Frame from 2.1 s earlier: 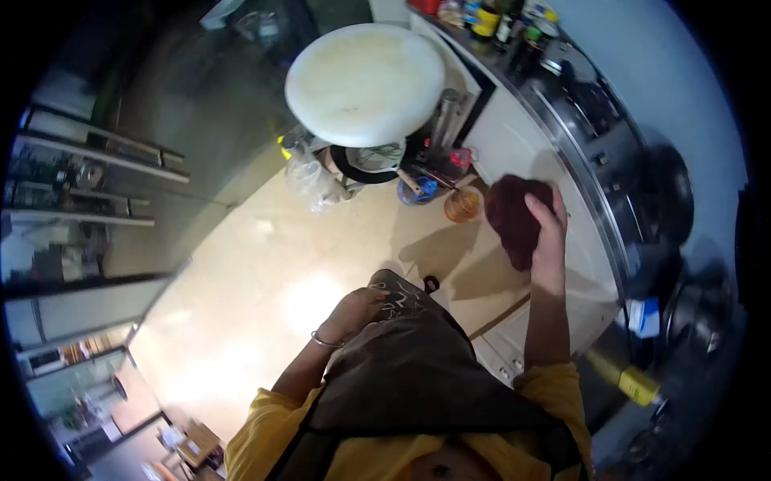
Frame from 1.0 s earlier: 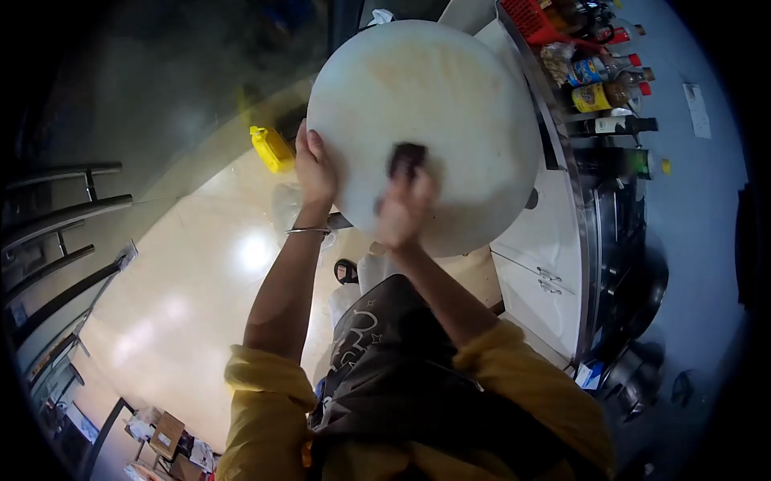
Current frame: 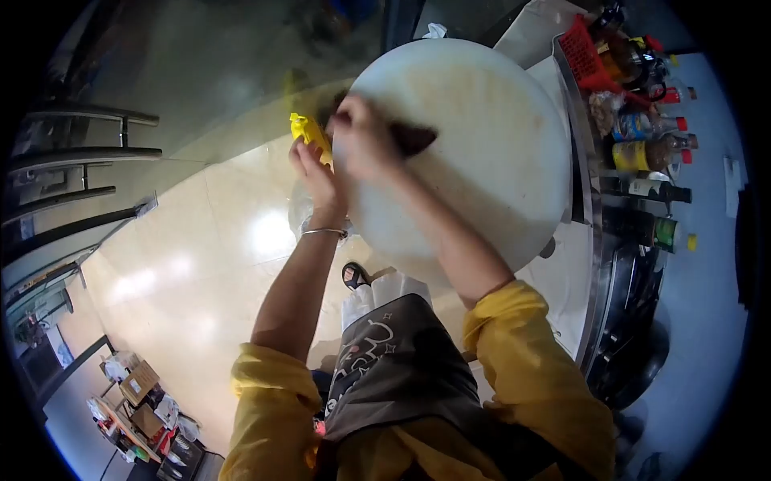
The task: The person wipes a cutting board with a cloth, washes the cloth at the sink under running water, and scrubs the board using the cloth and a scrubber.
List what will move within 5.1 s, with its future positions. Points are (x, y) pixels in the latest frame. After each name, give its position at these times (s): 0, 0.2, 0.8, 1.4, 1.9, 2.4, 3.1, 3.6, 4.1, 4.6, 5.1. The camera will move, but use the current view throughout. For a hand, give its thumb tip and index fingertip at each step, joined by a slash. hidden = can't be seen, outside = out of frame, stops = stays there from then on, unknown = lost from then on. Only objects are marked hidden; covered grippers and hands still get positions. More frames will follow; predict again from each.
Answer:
dark maroon cloth: (392, 135) (351, 141) (356, 96) (350, 100) (352, 119) (329, 152) (527, 134) (520, 97) (525, 143) (537, 171) (532, 133)
left hand: (304, 145)/(307, 137) (301, 171)/(306, 162) (379, 179)/(333, 156) (376, 172)/(326, 155) (379, 173)/(330, 156) (322, 172)/(312, 160) (358, 116)/(338, 108) (354, 114)/(335, 108) (355, 114)/(334, 105) (357, 126)/(347, 127) (350, 127)/(346, 130)
right hand: (334, 121)/(341, 116) (364, 142)/(352, 121) (344, 96)/(347, 99) (348, 96)/(347, 96) (341, 98)/(344, 97) (323, 164)/(329, 151) (525, 117)/(528, 112) (521, 83)/(527, 86) (530, 142)/(537, 142) (521, 134)/(524, 147) (526, 95)/(528, 79)

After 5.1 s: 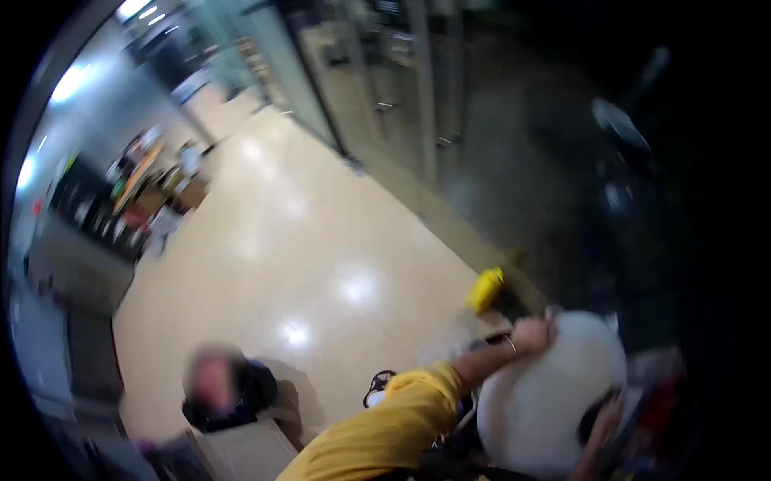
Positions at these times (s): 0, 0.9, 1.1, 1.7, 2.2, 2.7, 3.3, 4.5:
dark maroon cloth: (594, 417) (602, 375) (576, 402) (569, 389) (579, 386) (509, 414) (572, 353) (503, 440)
left hand: (553, 330)/(546, 327) (556, 327)/(549, 312) (557, 326)/(551, 312) (558, 327)/(552, 314) (556, 325)/(551, 314) (551, 326)/(546, 314) (564, 360)/(574, 346) (493, 444)/(502, 441)
right hand: (613, 395)/(622, 388) (619, 359)/(617, 363) (581, 403)/(585, 402) (572, 386)/(575, 389) (592, 366)/(595, 367) (502, 418)/(507, 417) (575, 441)/(581, 442) (574, 439)/(583, 443)

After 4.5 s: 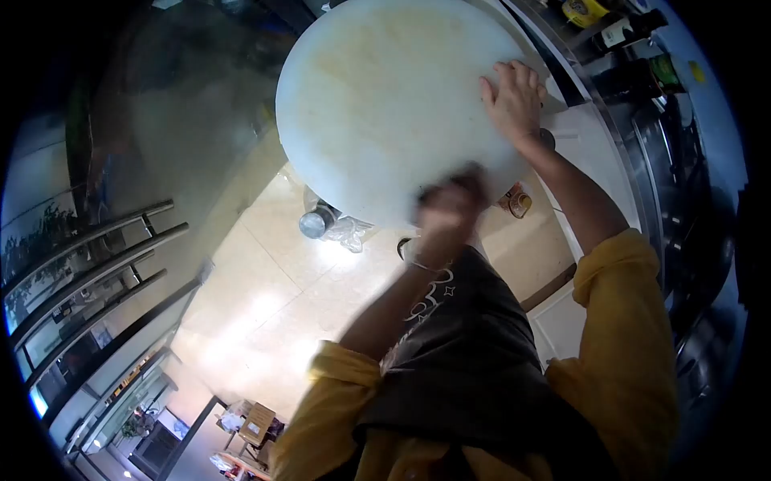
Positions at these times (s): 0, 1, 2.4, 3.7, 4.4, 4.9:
dark maroon cloth: (454, 192) (481, 200) (456, 155) (475, 119) (461, 77) (471, 68)
left hand: (457, 208)/(457, 194) (488, 212)/(499, 204) (460, 153)/(459, 141) (479, 111)/(480, 104) (486, 81)/(484, 78) (489, 73)/(476, 61)
right hand: (485, 81)/(498, 65) (487, 81)/(498, 66) (499, 74)/(520, 67) stops

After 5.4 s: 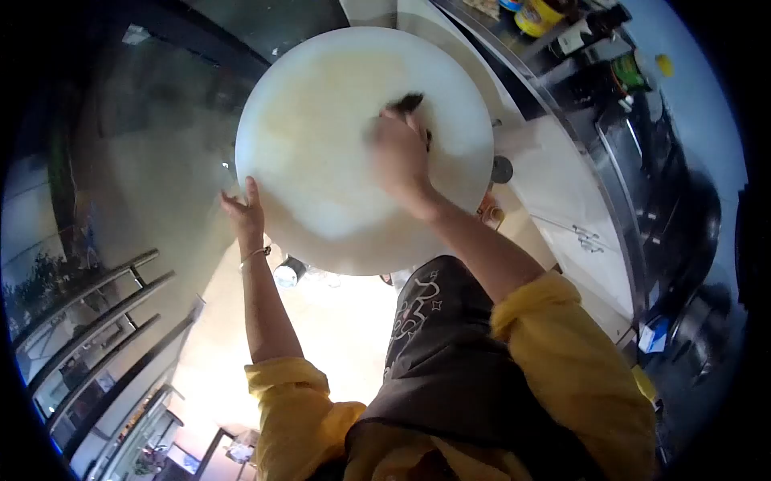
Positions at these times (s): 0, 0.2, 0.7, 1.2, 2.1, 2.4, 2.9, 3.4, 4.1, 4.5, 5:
dark maroon cloth: (410, 118) (418, 191) (357, 71) (419, 97) (430, 122) (358, 39) (394, 201) (336, 166) (393, 217) (384, 216) (334, 188)
left hand: (250, 180)/(224, 184) (245, 176)/(247, 180) (247, 179)/(247, 186) (246, 178)/(242, 182) (246, 177)/(244, 184) stops
right hand: (377, 150)/(380, 135) (418, 193)/(419, 180) (349, 62)/(354, 50) (414, 76)/(406, 71) (427, 110)/(422, 103) (344, 35)/(345, 26) (391, 206)/(384, 185) (322, 161)/(321, 155) (382, 197)/(375, 196) (374, 207)/(375, 203) (320, 192)/(327, 183)

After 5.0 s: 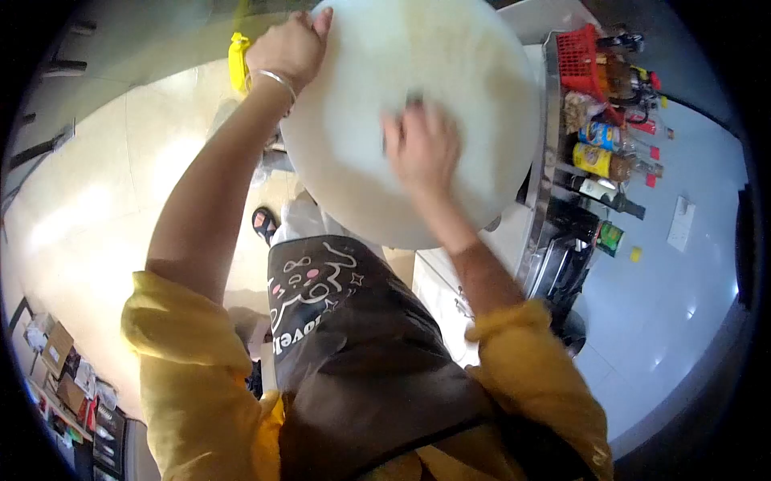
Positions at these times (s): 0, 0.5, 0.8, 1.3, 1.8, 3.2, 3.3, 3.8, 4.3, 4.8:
dark maroon cloth: (407, 123) (393, 35) (383, 195) (377, 157) (325, 152) (367, 213) (320, 293) (258, 465) (325, 479) (352, 462)
left hand: (330, 12)/(304, 25) (319, 12)/(303, 32) (321, 12)/(306, 35) (319, 9)/(304, 27) (314, 9)/(310, 12) (208, 165)/(223, 127) (199, 315)/(226, 245) (282, 476)/(273, 472) (367, 458)/(373, 459) (356, 465)/(349, 455)
right hand: (389, 111)/(404, 110) (390, 18)/(406, 31) (383, 152)/(394, 162) (376, 133)/(391, 141) (316, 155)/(324, 155) (364, 144)/(332, 166) (296, 216)/(242, 274) (248, 473)/(231, 467) outside/(320, 480) (351, 462)/(346, 463)

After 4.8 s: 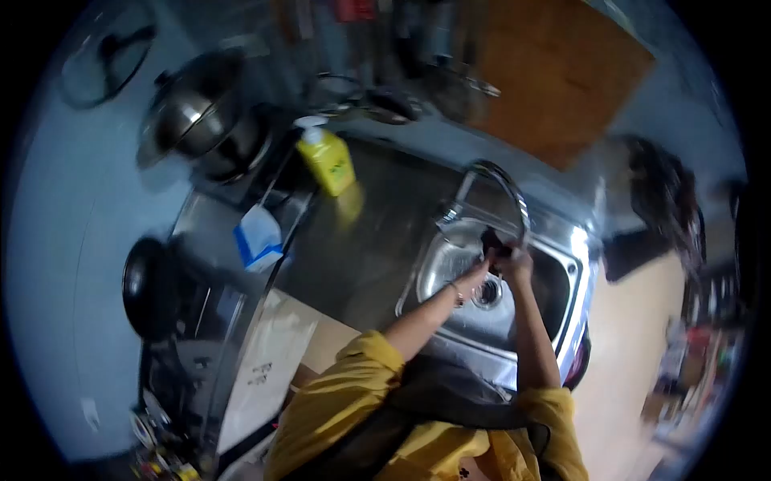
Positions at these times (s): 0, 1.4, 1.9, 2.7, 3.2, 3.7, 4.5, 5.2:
dark maroon cloth: (495, 249) (497, 273) (501, 268) (484, 272) (491, 264) (503, 268) (503, 261) (470, 276)
left hand: (492, 254)/(491, 255) (488, 244)/(504, 249) (446, 224)/(458, 238) (491, 255)/(491, 261) (485, 238)/(491, 237) (492, 277)/(500, 244) (497, 276)/(495, 256) (470, 259)/(478, 260)
right hand: (496, 257)/(507, 248) (498, 254)/(497, 247) (505, 257)/(498, 256) (583, 247)/(594, 233) (491, 260)/(496, 247) (499, 253)/(504, 250) (510, 253)/(512, 241) (537, 265)/(548, 259)

